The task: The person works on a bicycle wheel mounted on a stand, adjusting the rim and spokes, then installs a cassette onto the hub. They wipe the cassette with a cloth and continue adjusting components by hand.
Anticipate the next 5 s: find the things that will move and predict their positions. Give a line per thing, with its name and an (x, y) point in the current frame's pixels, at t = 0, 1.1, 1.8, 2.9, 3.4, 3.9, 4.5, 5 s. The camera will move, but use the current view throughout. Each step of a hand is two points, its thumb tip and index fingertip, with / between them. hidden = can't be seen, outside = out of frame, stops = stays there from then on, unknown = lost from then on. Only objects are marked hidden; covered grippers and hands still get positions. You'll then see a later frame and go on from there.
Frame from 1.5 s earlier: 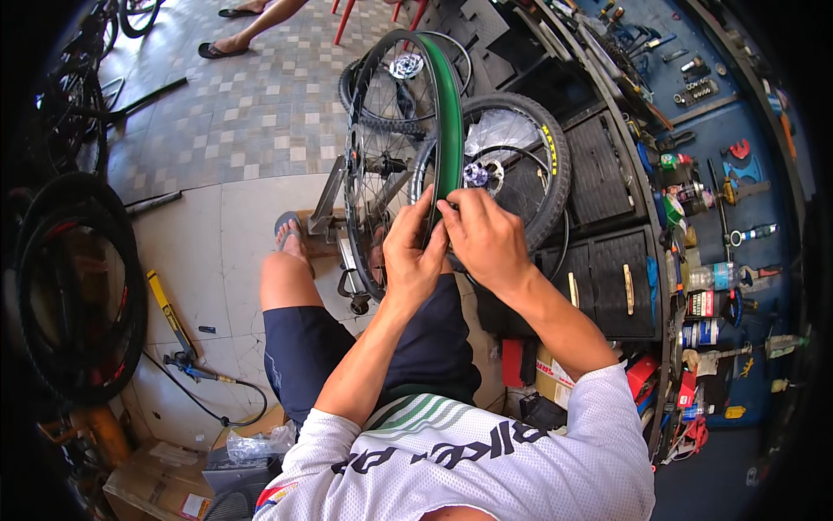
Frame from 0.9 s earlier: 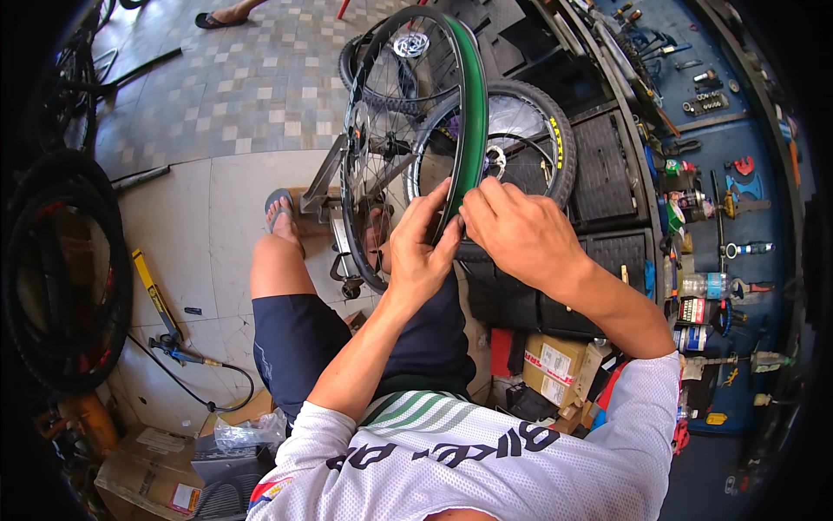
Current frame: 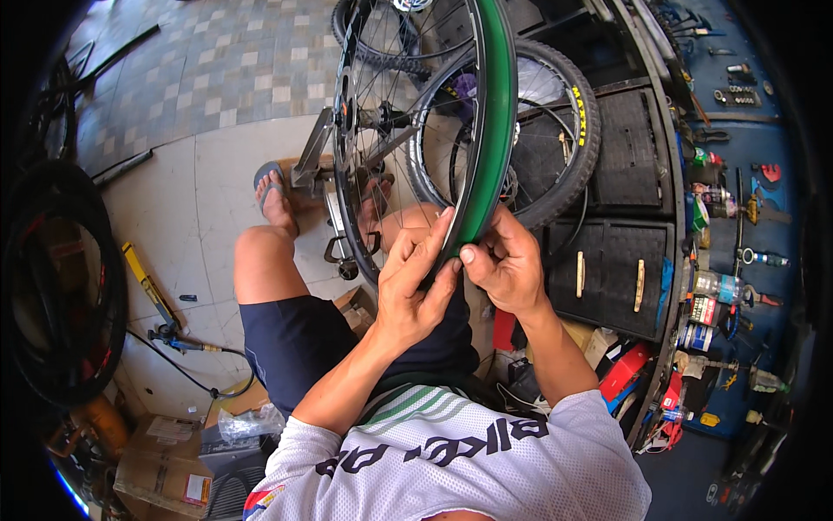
bicycle wheel with green rim tape: (410, 120) (402, 122) (358, 121) (361, 124) (365, 123) (372, 123) (367, 121) (361, 124)
left hand: (453, 263)/(446, 210) (403, 291)/(392, 269) (406, 312)/(361, 285) (412, 310)/(364, 275) (410, 310)/(376, 278) (411, 304)/(376, 272) (402, 307)/(374, 280) (399, 313)/(365, 282)
right hand: (464, 248)/(464, 228) (450, 238)/(440, 225) (402, 263)/(391, 258) (423, 245)/(386, 267) (448, 237)/(405, 237) (503, 233)/(460, 270) (463, 267)/(411, 272) (447, 290)/(412, 274)

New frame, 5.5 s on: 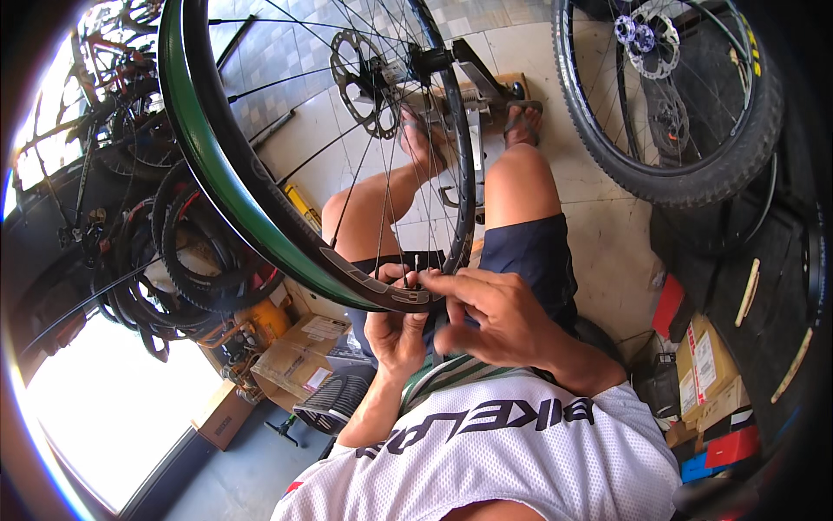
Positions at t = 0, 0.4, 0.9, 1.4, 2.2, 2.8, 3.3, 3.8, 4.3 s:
left hand: (424, 307)/(411, 281) (424, 306)/(406, 276) (420, 305)/(397, 274) (420, 309)/(409, 282) (421, 312)/(401, 299) (419, 309)/(409, 308) (425, 307)/(408, 312) (434, 310)/(412, 310) (420, 317)/(412, 299)
right hand: (449, 344)/(431, 288) (448, 311)/(440, 270) (435, 317)/(437, 275) (441, 277)/(431, 255) (424, 291)/(409, 288) (422, 297)/(416, 290) (423, 301)/(420, 292) (421, 303)/(419, 293) (421, 271)/(412, 268)

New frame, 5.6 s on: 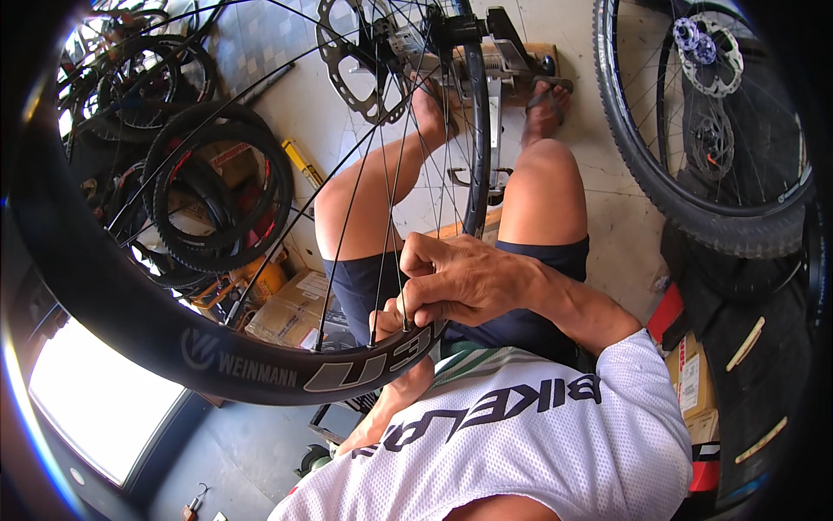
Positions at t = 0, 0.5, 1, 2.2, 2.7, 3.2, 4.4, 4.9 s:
bicycle wheel with green rim tape: (371, 65) (369, 69) (370, 68) (365, 113) (430, 44) (437, 45) (406, 73) (443, 131)
left hand: (420, 325)/(404, 326) (427, 331)/(409, 321) (431, 320)/(411, 323) (359, 247)/(377, 215) (454, 221)/(465, 213) (461, 239)/(476, 222) (379, 205)/(397, 191) (423, 219)/(297, 158)
right hand: (416, 326)/(416, 314) (425, 318)/(416, 322) (425, 323)/(419, 317) (533, 246)/(553, 223) (526, 254)/(544, 234) (525, 241)/(539, 220) (499, 233)/(511, 222) (539, 268)/(547, 250)

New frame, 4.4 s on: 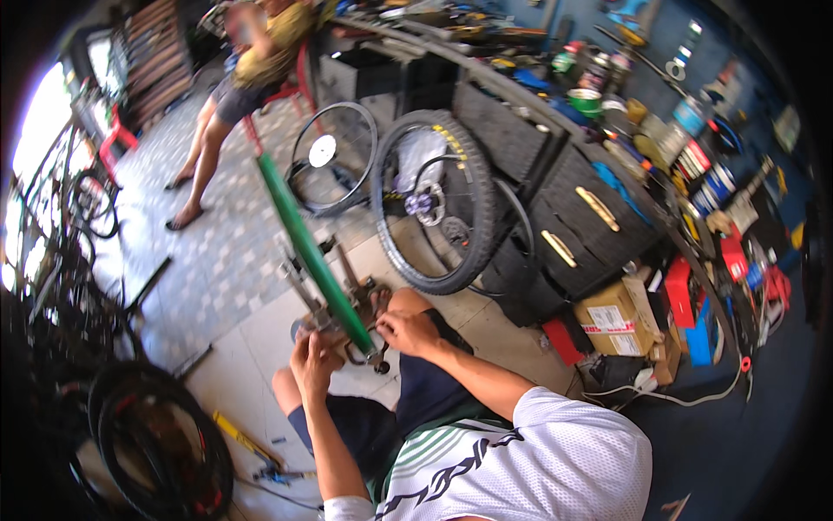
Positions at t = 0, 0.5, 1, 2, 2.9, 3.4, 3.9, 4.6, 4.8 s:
bicycle wheel with green rim tape: (312, 260) (332, 254) (324, 252) (321, 255) stops
olive green cloth: (647, 151) (647, 151) (647, 151) (647, 151) (647, 151) (647, 151) (638, 152) (741, 195) (736, 206)
left hand: (315, 335)/(321, 334) (335, 271)/(296, 253) (308, 255)/(272, 238) (303, 271)/(271, 256) (300, 264)/(257, 257) (293, 265)/(254, 254) (296, 269)/(267, 252) (289, 266)/(254, 255) (288, 266)/(255, 254)
right hand: (380, 328)/(383, 322) (401, 313)/(399, 306) (637, 113)/(642, 113) (585, 96)/(600, 103) (714, 314)/(711, 316) (665, 297)/(664, 293) (649, 176)/(650, 155) (748, 193)/(754, 189) (720, 175)/(726, 169)

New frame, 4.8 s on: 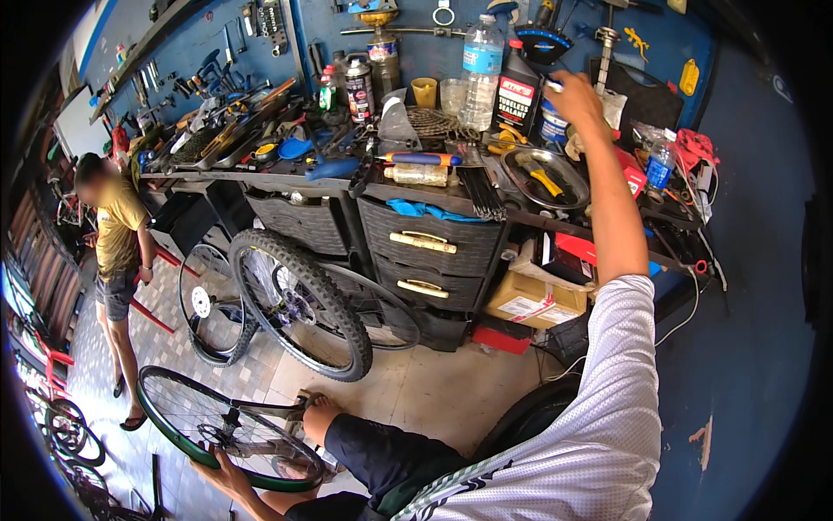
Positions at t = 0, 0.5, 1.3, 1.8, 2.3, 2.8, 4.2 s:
bicycle wheel with green rim tape: (230, 429) (230, 424) (225, 427) (217, 438) (177, 452) (172, 505) (290, 451)
olive green cloth: (592, 101) (593, 131) (593, 131) (593, 131) hidden hidden hidden
clear plastic bag: (397, 124) (395, 116) (326, 123) (315, 138) stops
left hand: (213, 452)/(188, 454) (224, 455)/(197, 452) (223, 453)/(197, 451) (201, 440)/(190, 441) (127, 446)/(126, 444) unknown
right hand: (550, 90)/(555, 76) (401, 134)/(419, 131) (295, 160)/(299, 156) (239, 306)/(235, 276) (314, 396)/(312, 381) (251, 467)/(231, 430) (333, 426)/(345, 419)

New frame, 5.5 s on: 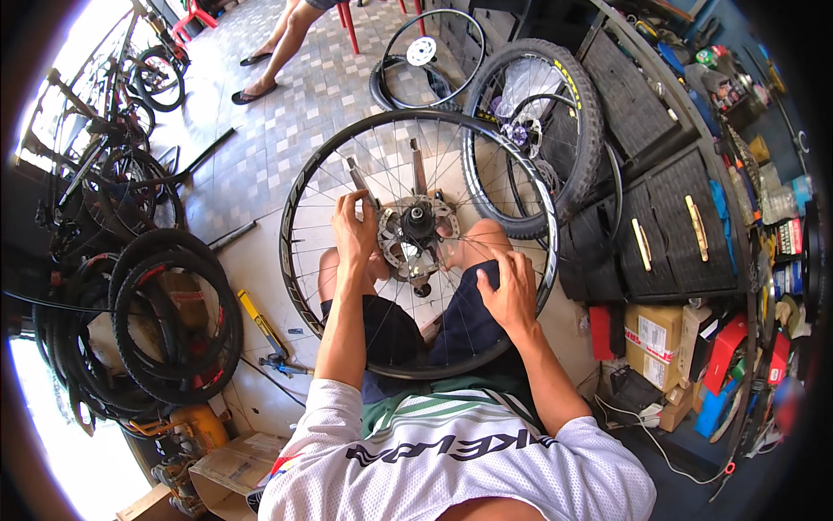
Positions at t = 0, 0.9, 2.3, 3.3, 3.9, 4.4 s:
bicycle wheel with green rim tape: (419, 237) (411, 231) (414, 220) (418, 231) stops
metal bicycle cassette: hidden hidden hidden (743, 140) (737, 139) (741, 123)
right hand: (480, 272)/(493, 250) (413, 230)/(426, 208) (409, 233)/(427, 202) (731, 150)/(757, 157) (731, 149)/(756, 160) (735, 133)/(750, 141)

